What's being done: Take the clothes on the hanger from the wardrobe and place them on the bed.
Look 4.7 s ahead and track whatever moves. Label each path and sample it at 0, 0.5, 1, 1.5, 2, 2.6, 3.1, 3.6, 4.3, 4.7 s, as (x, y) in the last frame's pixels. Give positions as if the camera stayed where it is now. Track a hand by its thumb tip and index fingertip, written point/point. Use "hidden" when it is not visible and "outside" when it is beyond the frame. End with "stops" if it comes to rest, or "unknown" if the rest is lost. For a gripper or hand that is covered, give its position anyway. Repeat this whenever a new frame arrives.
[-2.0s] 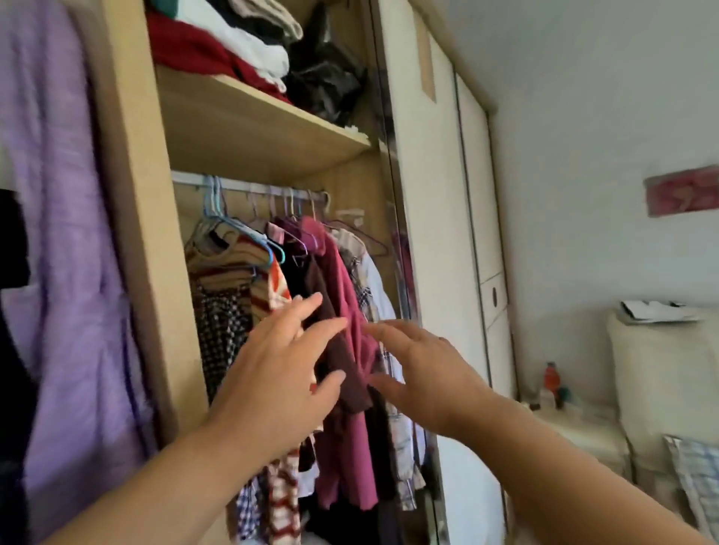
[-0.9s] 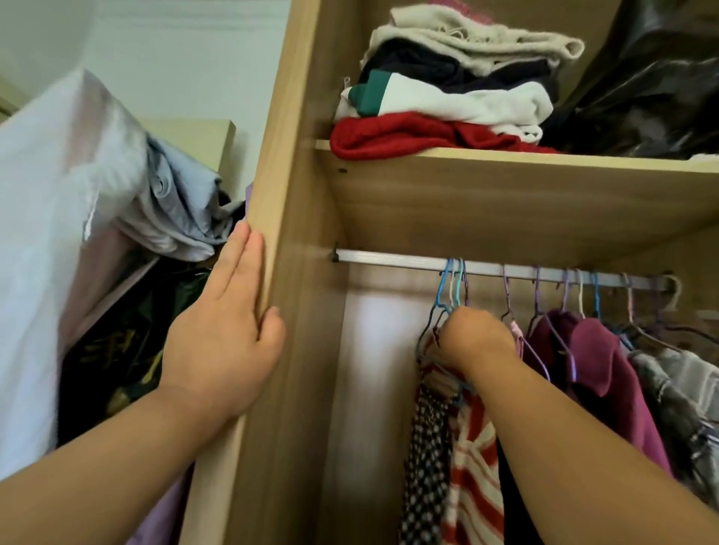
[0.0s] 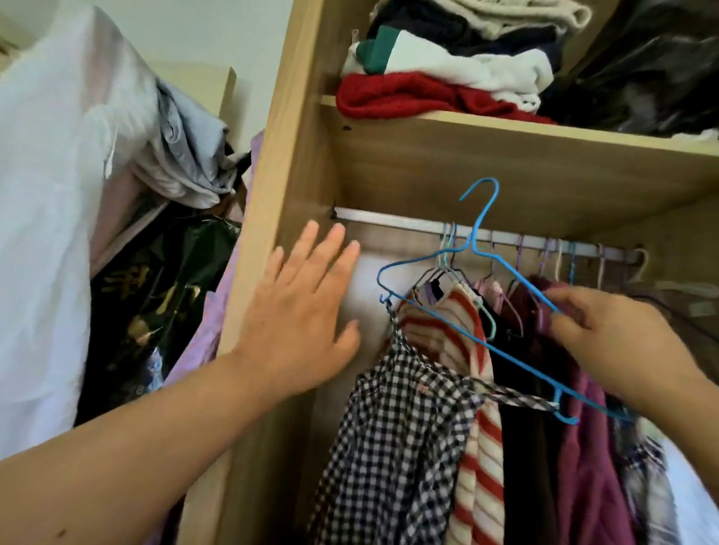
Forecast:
black-and-white checkered top on blue hanger: (399, 449) outside hidden hidden hidden hidden hidden hidden hidden hidden
red-and-cream striped shirt on hanger: (477, 438) (477, 438) (477, 438) (477, 438) (477, 438) (477, 438) (477, 438) (477, 438) (477, 438) (421, 382)
left hand: (354, 326)/(347, 250) (455, 422)/(466, 405) outside unknown
right hand: (546, 315)/(529, 295) outside unknown

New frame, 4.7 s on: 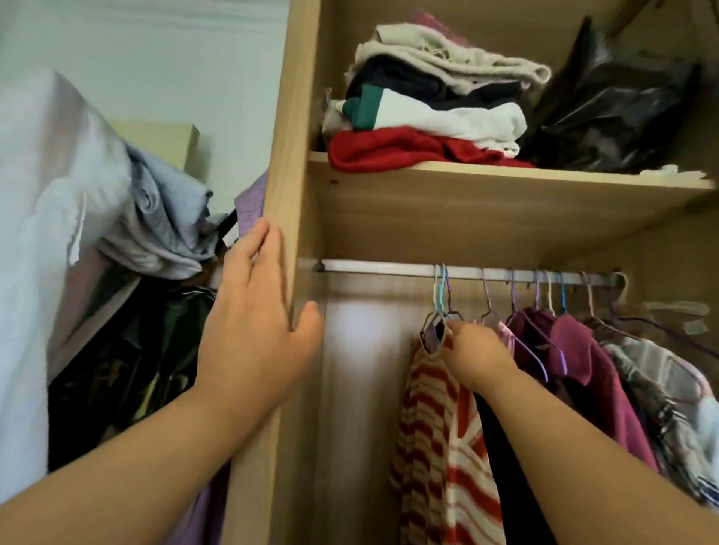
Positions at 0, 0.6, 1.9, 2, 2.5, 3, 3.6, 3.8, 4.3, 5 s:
left hand: (310, 303)/(270, 221) (310, 300)/(283, 220) outside outside unknown
right hand: (456, 346)/(446, 345) (459, 325)/(445, 321) unknown

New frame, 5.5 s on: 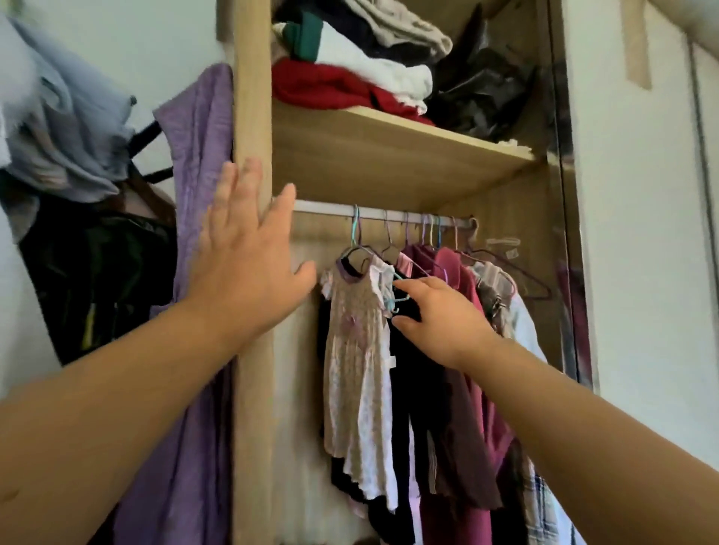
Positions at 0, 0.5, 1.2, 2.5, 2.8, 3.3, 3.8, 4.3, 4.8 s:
small white dress with purple trim on teal hanger: (359, 376) (363, 354) (360, 328) outside hidden hidden hidden hidden hidden
left hand: (309, 259)/(286, 183) (296, 244)/(280, 207) (298, 246)/(284, 231) outside outside unknown
right hand: (393, 315)/(394, 277) (375, 267)/(378, 271) (392, 240)/(391, 240) outside unknown

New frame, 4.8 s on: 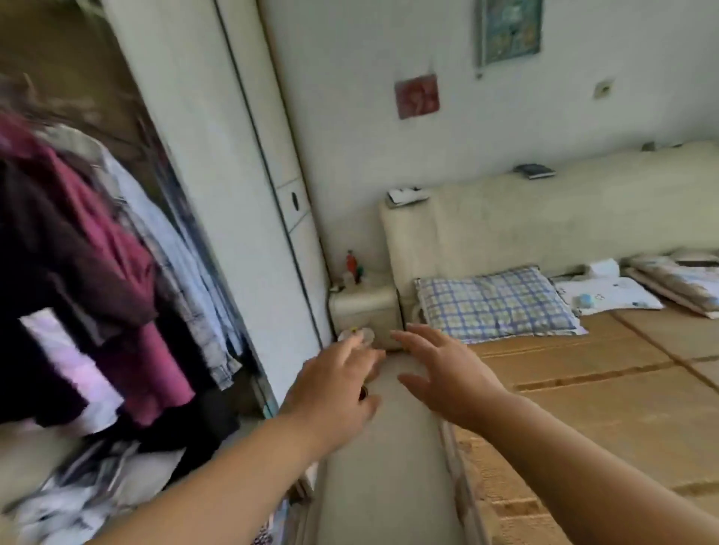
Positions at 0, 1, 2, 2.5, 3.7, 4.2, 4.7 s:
black T-shirt on purple hanger: (28, 348) (28, 348) outside (67, 220) outside outside outside
left hand: (384, 386)/(385, 335) outside outside outside (398, 459)/(415, 449) outside outside
right hand: (394, 368)/(386, 322) outside outside (43, 151)/(19, 136) outside outside outside

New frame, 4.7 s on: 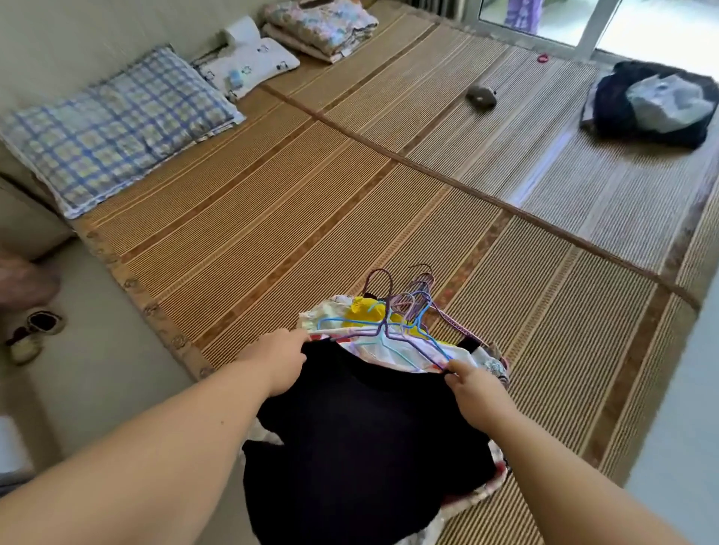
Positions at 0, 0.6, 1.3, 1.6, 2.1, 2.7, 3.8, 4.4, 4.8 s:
black T-shirt on purple hanger: (365, 444) (338, 412) stops
left hand: (303, 351)/(307, 338) (259, 333)/(254, 267) unknown
right hand: (447, 374)/(437, 372) (300, 310)/(289, 256) unknown

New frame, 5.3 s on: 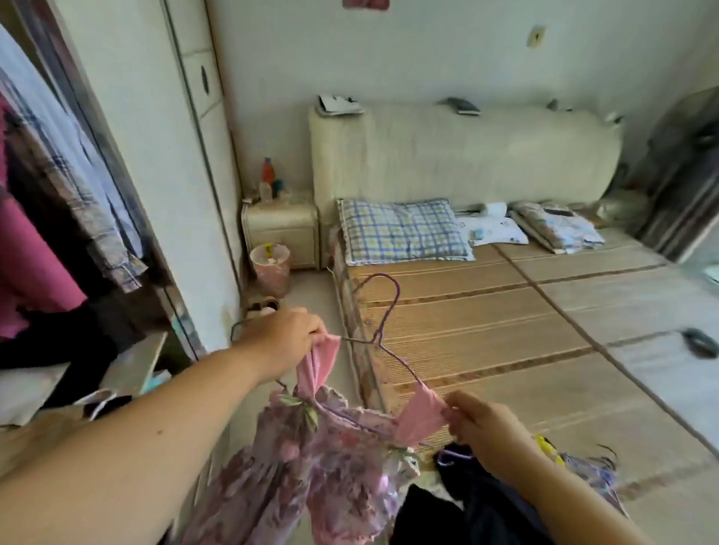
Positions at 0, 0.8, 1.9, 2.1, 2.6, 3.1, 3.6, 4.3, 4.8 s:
pink floral dress on purple hanger: (320, 472) outside (541, 471) hidden hidden hidden hidden hidden hidden
bunch of dark, pink, plaid and pale blue shirts on hangers: (51, 214) (51, 214) (51, 214) (51, 214) (51, 214) (51, 214) outside outside outside
left hand: (324, 329)/(328, 334) (622, 453)/(612, 458) (505, 355)/(511, 321) (386, 292)/(388, 250) (15, 61)/outside outside outside outside outside
right hand: (444, 416)/(441, 425) outside (527, 358)/(517, 323) (408, 284)/(398, 242) (64, 75)/outside outside outside outside unknown

